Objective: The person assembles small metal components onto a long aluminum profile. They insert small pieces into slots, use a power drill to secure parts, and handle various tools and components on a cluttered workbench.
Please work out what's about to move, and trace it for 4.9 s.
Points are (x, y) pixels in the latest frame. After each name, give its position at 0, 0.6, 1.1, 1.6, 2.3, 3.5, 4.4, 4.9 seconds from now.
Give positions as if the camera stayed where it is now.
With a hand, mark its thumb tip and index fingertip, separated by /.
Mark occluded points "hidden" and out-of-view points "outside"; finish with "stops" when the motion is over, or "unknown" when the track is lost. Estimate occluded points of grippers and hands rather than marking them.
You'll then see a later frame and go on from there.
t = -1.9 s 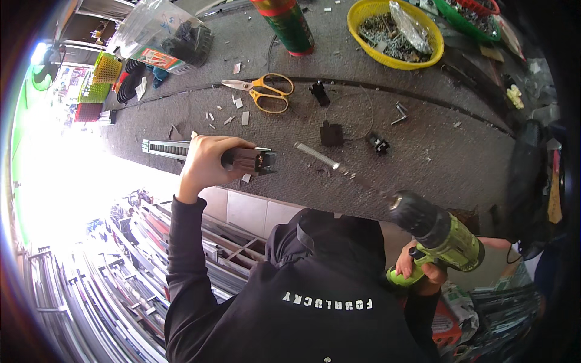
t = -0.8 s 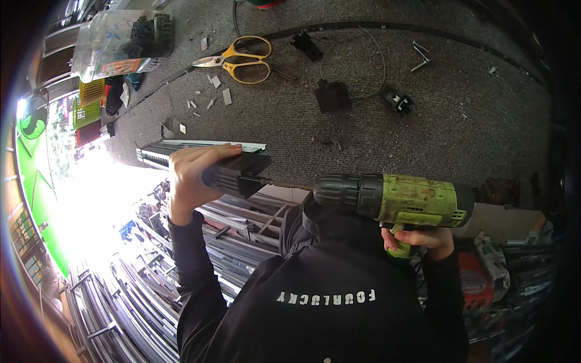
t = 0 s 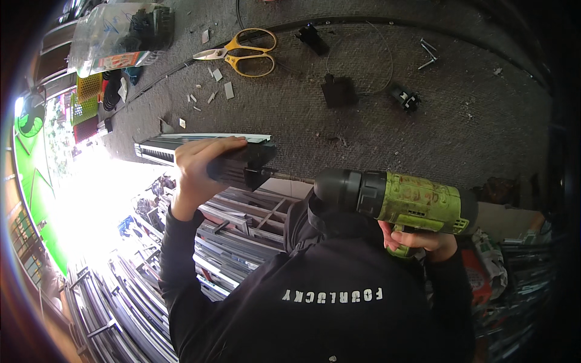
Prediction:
green cordless drill: (409, 203) (403, 205) (398, 192) (377, 184) (386, 164) (466, 127) (444, 105) (440, 189)
long aluminum profile: (211, 156) (212, 159) (211, 157) (212, 146) (204, 138) (182, 149) (191, 142) (215, 150)
left hand: (238, 167)/(240, 142) (239, 172)/(245, 146) (242, 169)/(246, 145) (244, 157)/(249, 136) (253, 149)/(246, 129) (221, 145)/(200, 131) (276, 146)/(253, 130) (252, 162)/(263, 131)
right hand: (393, 238)/(379, 215) (395, 235)/(377, 211) (390, 219)/(368, 199) (371, 216)/(356, 203) (375, 202)/(353, 184) (391, 115)/(366, 89) (442, 150)/(402, 127) (423, 222)/(397, 201)

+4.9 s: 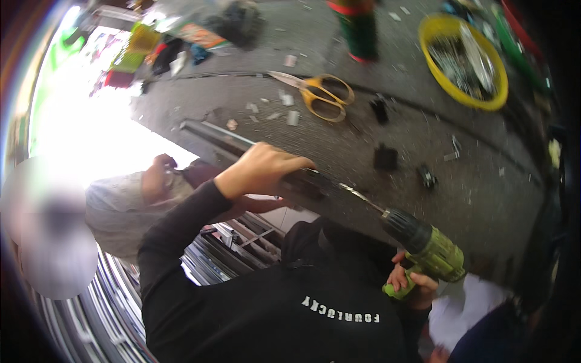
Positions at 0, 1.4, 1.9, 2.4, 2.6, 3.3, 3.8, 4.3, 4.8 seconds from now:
green cordless drill: (433, 254) (414, 224) (411, 226) (409, 227) (409, 224) (401, 259) (387, 277) (379, 283) (385, 263)
long aluminum profile: (259, 163) (267, 151) (267, 150) (262, 148) (260, 145) (260, 160) (257, 165) (257, 166) (258, 160)
left hand: (287, 188)/(309, 165) (279, 168)/(308, 149) (279, 170)/(303, 150) (281, 174)/(301, 155) (283, 173)/(301, 153) (274, 187)/(293, 164) (265, 192)/(291, 171) (266, 203)/(290, 176) (273, 195)/(289, 168)
right hand: (413, 277)/(395, 257) (411, 251)/(387, 256) (407, 254)/(389, 256) (395, 252)/(383, 240) (398, 246)/(379, 235) (385, 285)/(375, 275) (373, 291)/(366, 274) (373, 289)/(362, 269) (380, 275)/(365, 261)

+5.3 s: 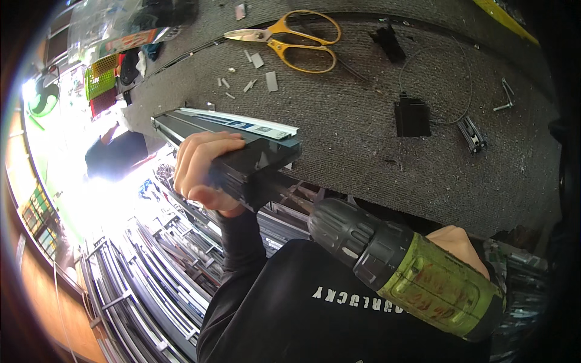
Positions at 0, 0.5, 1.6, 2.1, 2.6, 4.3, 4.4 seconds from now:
green cordless drill: (418, 275) (399, 296) (417, 301) (527, 205) (530, 184) stops
long aluminum profile: (227, 150) (215, 165) (230, 149) (211, 164) (207, 156) (207, 139) (209, 137)
left hand: (203, 202)/(233, 139) (201, 186)/(233, 154) (247, 145)/(273, 140) (226, 205)/(268, 137) (225, 194)/(239, 127) (244, 175)/(232, 157) (247, 173)/(233, 158)
right hand: (407, 280)/(395, 250) (407, 291)/(399, 259) (429, 283)/(424, 242) (531, 206)/(550, 187) (544, 206)/(562, 172) (325, 138)/(333, 90) (325, 141)/(334, 89)

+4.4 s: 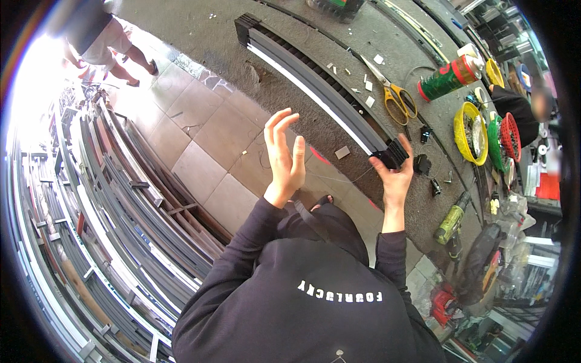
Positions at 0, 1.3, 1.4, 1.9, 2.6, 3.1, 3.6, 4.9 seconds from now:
long aluminum profile: (320, 83) (322, 77) (323, 77) (330, 96) (343, 103) (343, 104) (351, 105) (331, 116)
left hand: (304, 136)/(296, 115) (232, 33)/(245, 31) (232, 33)/(244, 31) (230, 43)/(218, 37) (346, 125)/(351, 94) (345, 124)/(349, 92) (345, 128)/(354, 93) (308, 115)/(343, 112)
right hand: (370, 156)/(400, 134) (378, 150)/(390, 145) (377, 149)/(390, 144) (383, 160)/(411, 149) (406, 173)/(411, 163) (366, 159)/(377, 157) (373, 159)/(382, 154) (403, 175)/(377, 181)

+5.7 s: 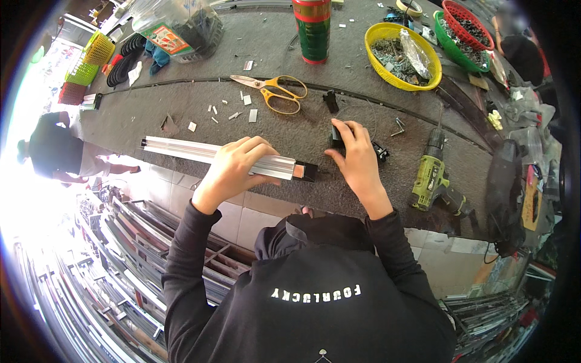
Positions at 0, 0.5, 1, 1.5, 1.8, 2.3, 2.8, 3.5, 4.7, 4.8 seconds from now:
green cordless drill: (430, 181) (430, 181) (430, 181) (430, 181) (430, 181) (430, 181) (430, 181) (430, 181) (432, 220) (421, 219)
long aluminum profile: (229, 158) (223, 156) (219, 156) (225, 158) (228, 156) (229, 157) (227, 158) (227, 158) (217, 154) (223, 157)
black plastic end cap with wire: (337, 137) (308, 171) (301, 173) (304, 171) (305, 171) (305, 172) (304, 172) (306, 172) hidden hidden
long silver screw: (397, 133) (397, 133) (397, 133) (397, 133) (397, 133) (365, 147) (306, 175) (313, 174) hidden hidden
left hand: (274, 180)/(272, 155) (269, 179)/(261, 154) (272, 180)/(262, 153) (277, 180)/(269, 155) (279, 179)/(273, 155) (294, 186)/(294, 157) (295, 186)/(293, 158) (299, 187)/(296, 160) (315, 178)/(315, 168) (313, 179)/(314, 170)
right hand: (329, 150)/(335, 119) (305, 188)/(306, 160) (298, 187)/(299, 156) (304, 188)/(304, 149) (406, 132)/(407, 125) (367, 149)/(368, 151) (315, 177)/(311, 174) (326, 181)/(332, 169) (423, 242)/(408, 235) (413, 241)/(398, 235)

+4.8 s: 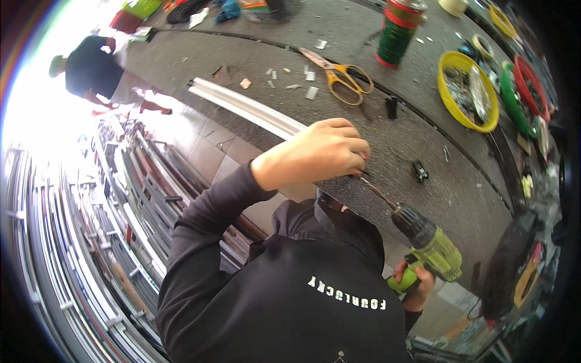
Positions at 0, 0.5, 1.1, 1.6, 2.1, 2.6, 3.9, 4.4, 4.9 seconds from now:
green cordless drill: (434, 251) (431, 244) (425, 247) (433, 237) (433, 233) (429, 231) (428, 225) (437, 235) (481, 212)
long aluminum profile: (272, 122) (283, 124) (284, 126) (276, 126) (276, 125) (276, 124) (276, 122) (276, 123) (269, 117)
long silver screw: hidden hidden (364, 173) (353, 170) (354, 169) (354, 168) (353, 164) hidden hidden
left hand: (354, 175)/(358, 167) (355, 173)/(356, 165) (352, 174)/(357, 168) (321, 172)/(329, 143) (322, 171)/(330, 143) (322, 170)/(330, 143) (326, 172)/(330, 143) (330, 171)/(331, 144) (328, 171)/(337, 144)
right hand: (420, 270)/(408, 259) (414, 264)/(399, 249) (403, 264)/(400, 243) (417, 259)/(400, 247) (420, 258)/(404, 254) (417, 256)/(400, 251) (415, 252)/(403, 246) (418, 260)/(406, 236) (475, 226)/(492, 215)

